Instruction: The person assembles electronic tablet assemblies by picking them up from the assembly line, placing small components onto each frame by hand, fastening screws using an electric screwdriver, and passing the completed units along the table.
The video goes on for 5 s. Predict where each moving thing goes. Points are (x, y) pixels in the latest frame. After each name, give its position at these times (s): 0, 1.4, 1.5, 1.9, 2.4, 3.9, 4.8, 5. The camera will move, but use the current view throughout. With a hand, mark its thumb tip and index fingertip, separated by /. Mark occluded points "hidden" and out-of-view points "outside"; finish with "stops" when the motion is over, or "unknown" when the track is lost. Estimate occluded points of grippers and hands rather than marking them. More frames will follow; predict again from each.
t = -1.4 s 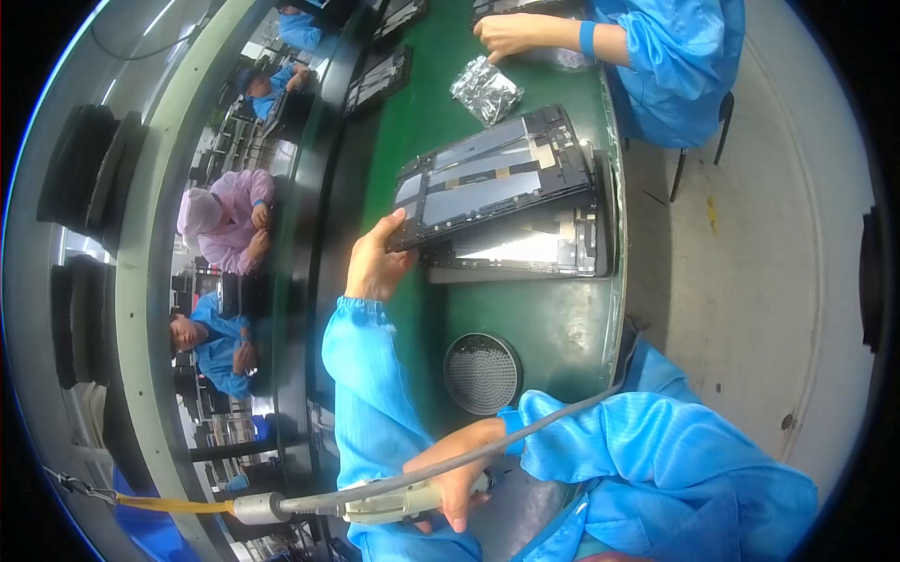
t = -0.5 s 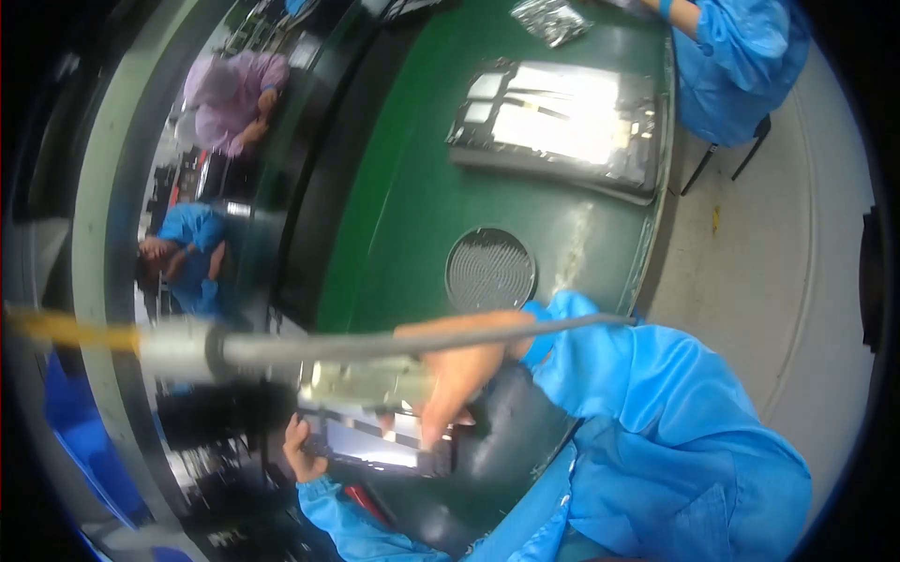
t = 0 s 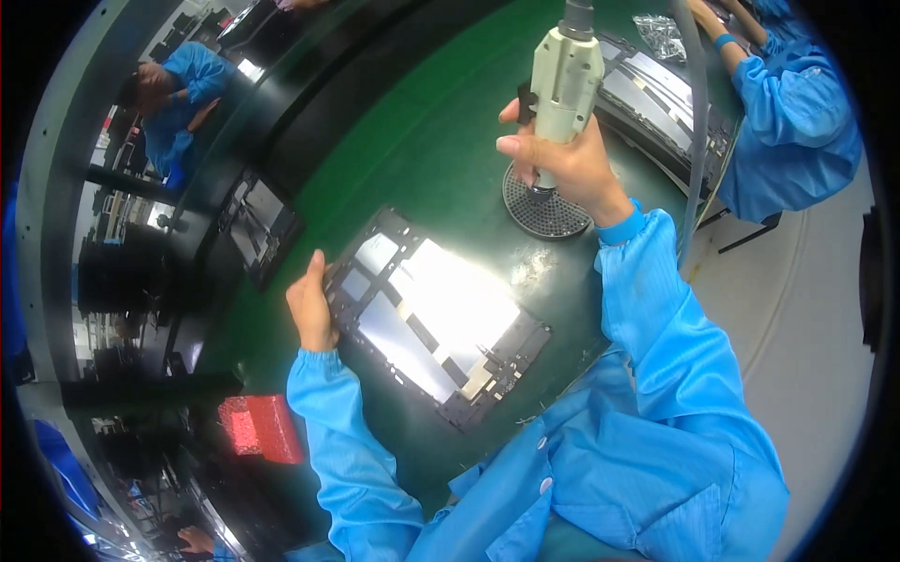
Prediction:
black tablet frame with silver panels: (433, 316) (431, 292) stops
corded electric screwdriver: (562, 91) (572, 96) (563, 102) (570, 106) hidden (594, 117) stops
red bubble-wrap packet of components: (262, 427) (272, 418) (276, 420) (281, 427) (287, 428) (261, 441) (266, 447) (266, 447)
sheet of small circuit boards: hidden hidden hidden hidden (313, 438) (369, 357) (373, 387) (369, 396)
left hand: (318, 255)/(338, 268) (264, 410)/(253, 411) (278, 423)/(256, 429) (286, 438)/(253, 442) (342, 459)/(316, 458) (328, 441)/(312, 428) (361, 399)/(365, 359) (359, 398)/(344, 356)
right hand: (503, 144)/(504, 116) (552, 129)/(539, 97) (547, 130)/(532, 101) (552, 131)/(537, 101) (613, 126)/(583, 122) (534, 154)/(523, 109) (537, 152)/(525, 113) (544, 148)/(533, 107)

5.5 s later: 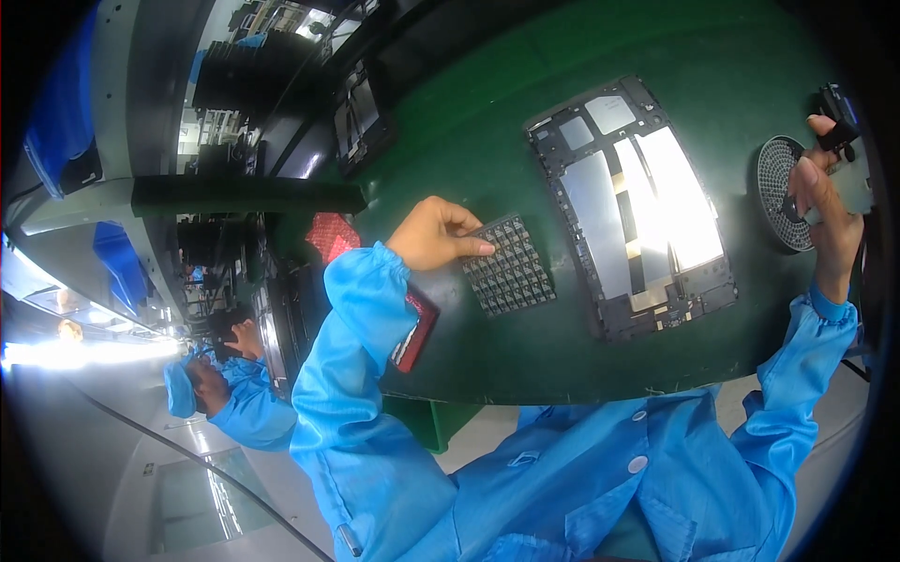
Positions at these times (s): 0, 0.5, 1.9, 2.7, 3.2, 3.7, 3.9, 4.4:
narrow strip of small circuit boards: hidden (507, 233) (433, 222) (426, 224) stops
tiny circuit board: hidden hidden hidden hidden (547, 297) (595, 281) (594, 282) hidden
left hand: (488, 253)/(484, 240) (493, 239)/(486, 226) (422, 241)/(420, 213) (484, 252)/(478, 247) (533, 290)/(536, 279) (590, 287)/(589, 276) (587, 289)/(586, 277) (611, 340)/(605, 284)

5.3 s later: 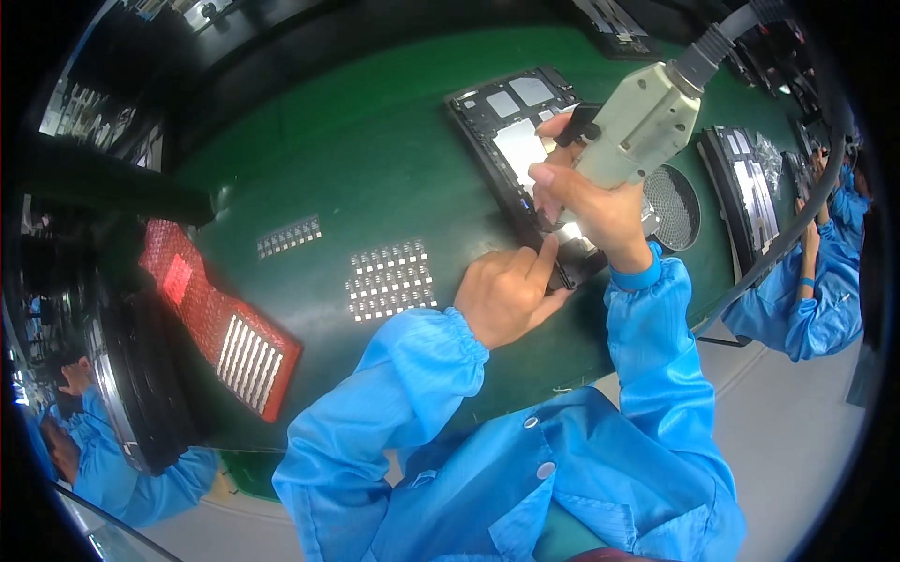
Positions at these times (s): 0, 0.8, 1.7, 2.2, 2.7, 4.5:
black tablet frame with silver panels: (534, 162) (534, 162) (534, 162) (534, 162) (534, 162) (494, 134)
corded electric screwdriver: (636, 129) (628, 146) (719, 146) (720, 143) (762, 169) (718, 170)
left hand: (558, 291)/(555, 238) (554, 289)/(542, 240) (548, 292)/(559, 270) (552, 294)/(559, 277) (572, 306)/(584, 292) (534, 237)/(533, 205)
right hand: (534, 172)/(543, 128) (551, 192)/(573, 118) (670, 138)/(679, 126) (673, 136)/(678, 122) (686, 153)/(694, 122) (649, 169)/(659, 130)

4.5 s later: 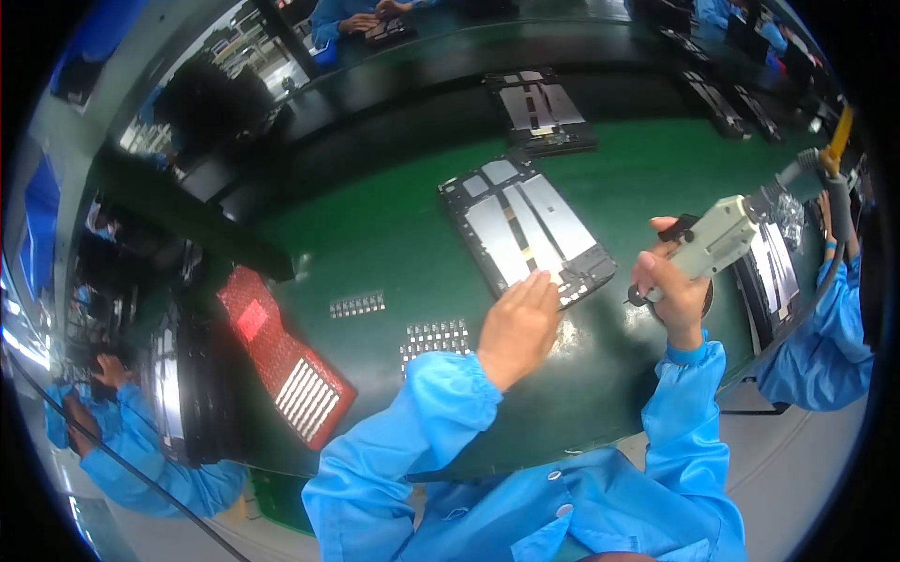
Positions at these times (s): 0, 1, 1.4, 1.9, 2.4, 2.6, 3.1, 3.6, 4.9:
black tablet frame with silver panels: (527, 232) (410, 145) (314, 188) stops
black tablet frame with silver panels: (541, 112) (541, 112) (541, 112) (541, 112) (541, 112) (541, 112) (517, 110) (577, 215) (560, 294)
corded electric screwdriver: (710, 242) (683, 244) (710, 226) (719, 235) (709, 231) (707, 239) (659, 243) (684, 212) (727, 222)
left hand: (560, 319)/(558, 291) (407, 197)/(404, 182) (832, 348)/(841, 307) (798, 288)/(803, 253) (733, 224)/(730, 192) (624, 192)/(632, 161) (479, 161)/(502, 135) (543, 281)/(565, 232) (575, 415)/(578, 382)
right hand: (648, 253)/(658, 216) (644, 268)/(649, 234) (659, 253)/(668, 194) (668, 258)/(670, 226) (657, 258)/(662, 221) (662, 259)/(665, 229) (648, 260)/(654, 238) (670, 245)/(679, 205) (670, 235)/(679, 209)

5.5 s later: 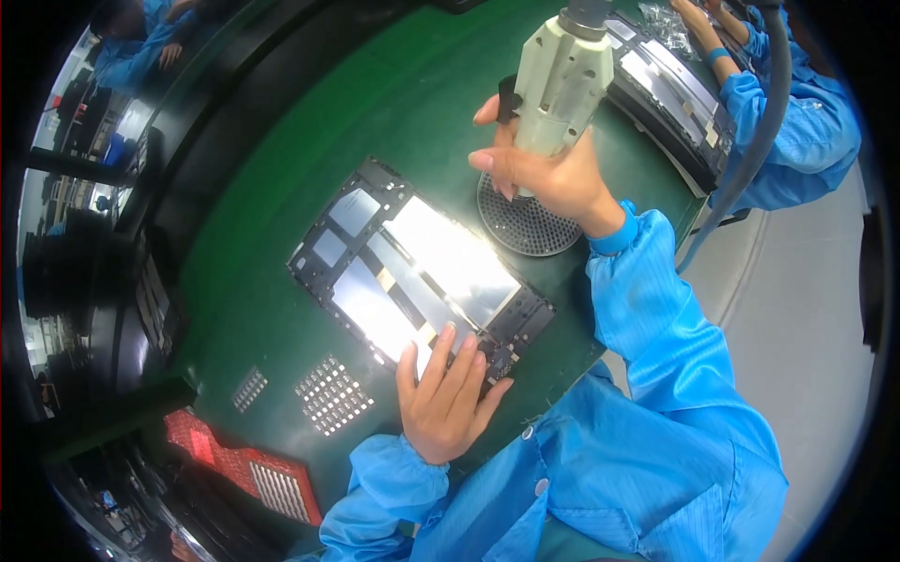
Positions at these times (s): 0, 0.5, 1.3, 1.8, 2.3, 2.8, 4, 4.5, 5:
corded electric screwdriver: (560, 87) (598, 107) (578, 129) (574, 124) (588, 122) (499, 193) (360, 245) (555, 66) (517, 79)
tiny circuit board: hidden hidden (308, 390) (391, 368) (400, 361) hidden hidden (399, 336) (399, 336)
left hand: (497, 387)/(476, 362) (359, 396)/(325, 374) (303, 395)/(294, 391) (381, 376)/(376, 367) (390, 362)/(381, 358) (441, 371)/(406, 342) (441, 361)/(411, 338) (449, 374)/(402, 339) (444, 373)/(406, 344)
right hand: (472, 161)/(476, 115) (512, 148)/(500, 93) (479, 199)/(480, 136) (478, 192)/(470, 129) (486, 193)/(475, 126) (384, 295)/(362, 214) (324, 338)/(299, 282) (468, 127)/(472, 86) (443, 143)/(449, 111)

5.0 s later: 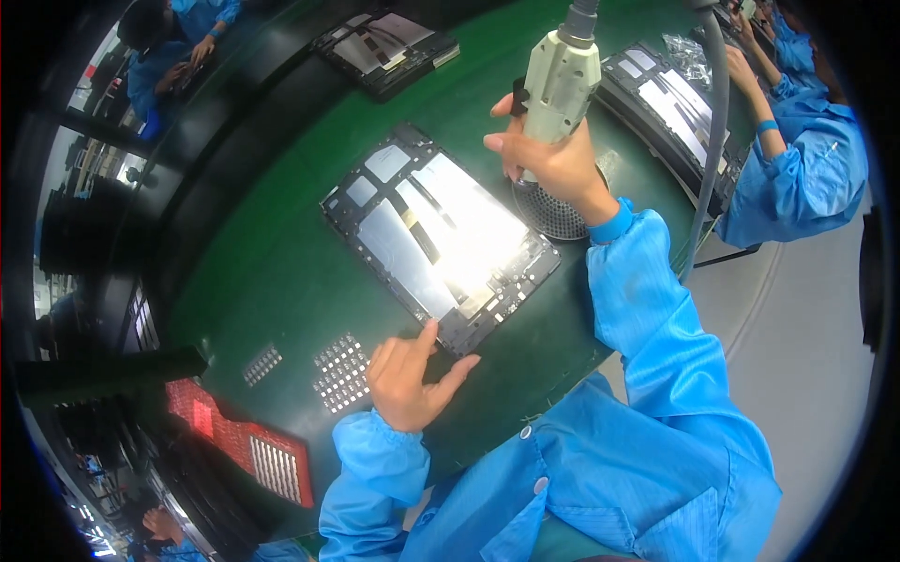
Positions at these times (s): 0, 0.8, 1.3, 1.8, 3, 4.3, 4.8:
black tablet frame with silver panels: (439, 236) (439, 236) (439, 236) (439, 236) (330, 253) (228, 200) (228, 200)
black tablet frame with silver panels: (387, 52) (387, 52) (387, 52) (387, 52) (387, 52) (359, 97) (462, 264)
corded electric screwdriver: (558, 91) (577, 90) (452, 182) (454, 206) (599, 191) (494, 188) (621, 83)
left hand: (466, 359)/(434, 324) (462, 361)/(453, 341) (478, 339)/(458, 314) (486, 347)/(476, 329) (330, 346)/(321, 309) (328, 186)/(317, 146) (485, 387)/(478, 351)
right hand: (491, 140)/(497, 113) (498, 137)/(503, 103) (381, 288)/(365, 235) (389, 303)/(378, 263) (563, 313)/(498, 273) (482, 273)/(448, 213) (552, 124)/(548, 96)

